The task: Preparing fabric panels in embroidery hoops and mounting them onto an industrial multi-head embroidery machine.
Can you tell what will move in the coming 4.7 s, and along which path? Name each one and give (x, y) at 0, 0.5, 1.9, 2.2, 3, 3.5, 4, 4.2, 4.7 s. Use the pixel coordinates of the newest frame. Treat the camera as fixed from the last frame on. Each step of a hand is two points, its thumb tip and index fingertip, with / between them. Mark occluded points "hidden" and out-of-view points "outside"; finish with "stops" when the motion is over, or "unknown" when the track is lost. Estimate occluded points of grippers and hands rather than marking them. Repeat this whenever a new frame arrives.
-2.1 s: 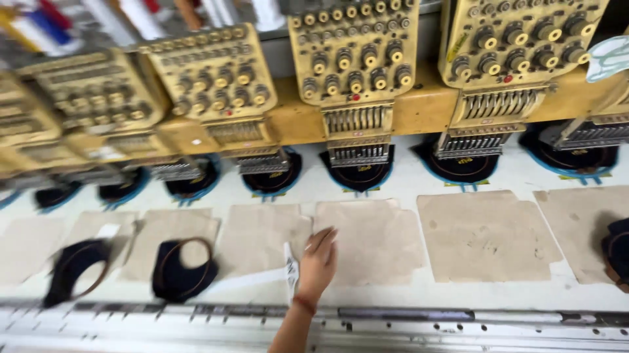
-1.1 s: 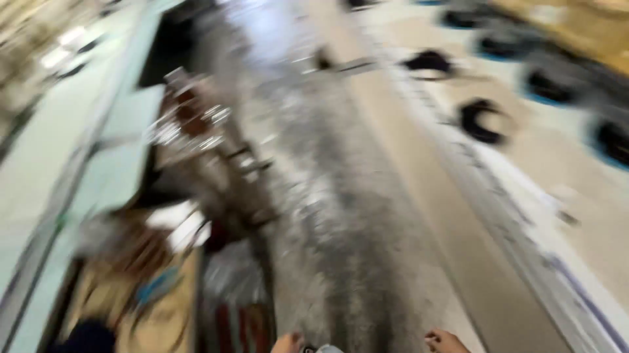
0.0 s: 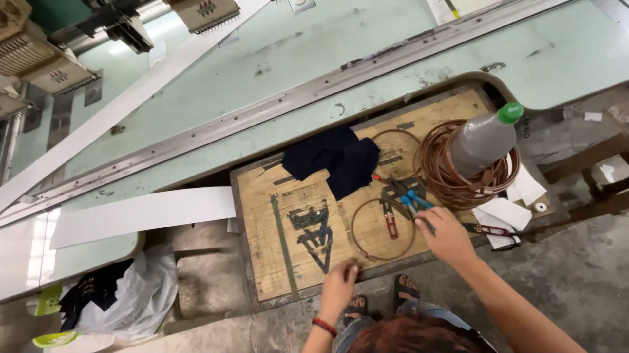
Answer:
brown outer embroidery hoop ring: (382, 229) (376, 221) (315, 222) stops
curved navy fabric panel: (352, 169) (352, 169) (352, 169) (350, 168) (329, 233) (316, 238) stops
left hand: (355, 265)/(355, 260) (346, 232)/(342, 236) (295, 235)/(283, 236) (289, 233)/(286, 237) (301, 227)/(298, 218) (302, 245)/(296, 227) (317, 257)/(314, 229) stops
right hand: (417, 222)/(416, 218) (400, 236)/(411, 235) (334, 200)/(333, 185) (348, 170)/(342, 165) (337, 218)/(340, 214) (325, 224)/(326, 218) stops

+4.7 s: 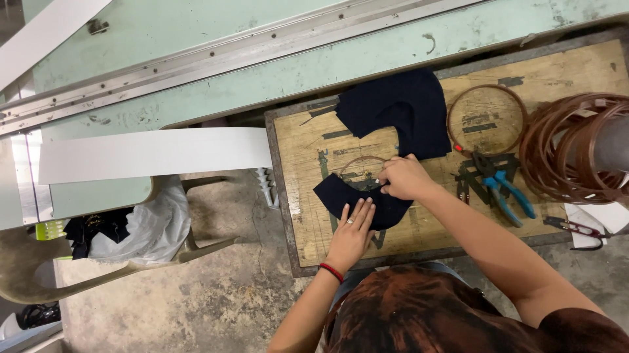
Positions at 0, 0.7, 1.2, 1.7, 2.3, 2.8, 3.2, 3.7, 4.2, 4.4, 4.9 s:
curved navy fabric panel: (371, 208) (377, 205) (383, 200) (373, 205) (373, 205) (374, 205) (372, 205) (370, 204) stops
brown inner embroidery hoop ring: hidden hidden hidden hidden hidden outside outside (370, 188) stops
left hand: (374, 230)/(375, 205) (378, 218)/(371, 206) (382, 213)/(372, 202) (328, 202)/(329, 199) (337, 208)/(338, 206) (335, 205)/(337, 202) (326, 211)/(328, 206) (342, 212)/(335, 192) (343, 207)/(337, 186) (355, 214)/(334, 182) (360, 219)/(338, 182)
right hand: (382, 191)/(384, 186) (383, 190)/(386, 185) (537, 172)/(558, 156) unknown

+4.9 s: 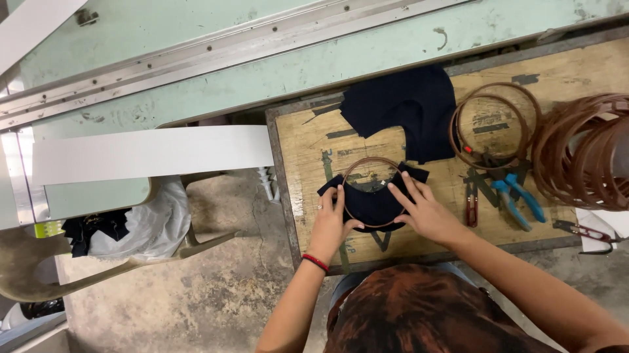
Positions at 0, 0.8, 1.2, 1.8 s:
left hand: (364, 224)/(342, 186) (365, 226)/(342, 192) (347, 178)/(340, 173) (345, 169)/(342, 168)
right hand: (393, 220)/(388, 186) (396, 218)/(373, 186) (387, 186)/(377, 157) (383, 161)/(389, 144)

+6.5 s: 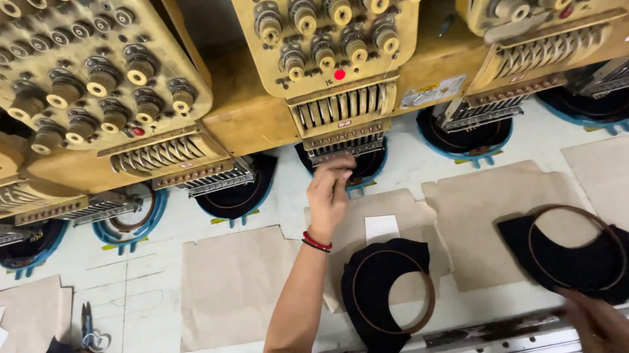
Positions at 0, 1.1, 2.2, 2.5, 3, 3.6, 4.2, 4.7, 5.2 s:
left hand: (346, 168)/(351, 176) (355, 223)/(360, 225) (346, 161)/(351, 159) (343, 160)/(347, 162) (353, 185)/(355, 186) (349, 189)/(351, 175) (343, 166)/(347, 164) stops
right hand: (546, 297)/(538, 278) (390, 249)/(371, 229) (356, 150)/(357, 153) (351, 151)/(352, 155) (353, 177)/(343, 175) (352, 167)/(352, 166) (354, 163)/(353, 164) stops

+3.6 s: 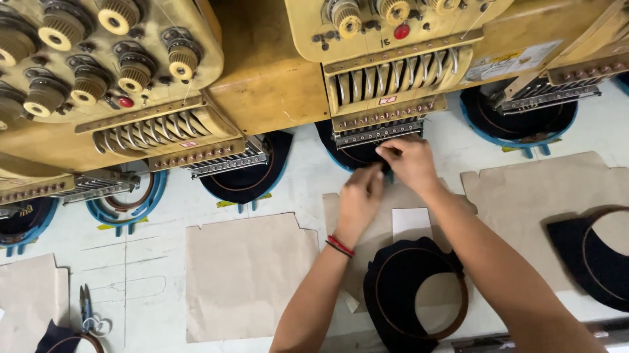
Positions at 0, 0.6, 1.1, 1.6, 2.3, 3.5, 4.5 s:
left hand: (375, 175)/(378, 160) (367, 147)/(372, 145) (366, 148)/(371, 145) (366, 147)/(369, 146) (367, 146)/(368, 147) (371, 133)/(374, 138) (337, 150)/(336, 147)
right hand: (378, 149)/(379, 148) (380, 144)/(380, 145) (380, 143)/(381, 144) (379, 143)/(378, 144) (380, 144)/(379, 144) (382, 137)/(383, 138) (385, 150)/(397, 141)

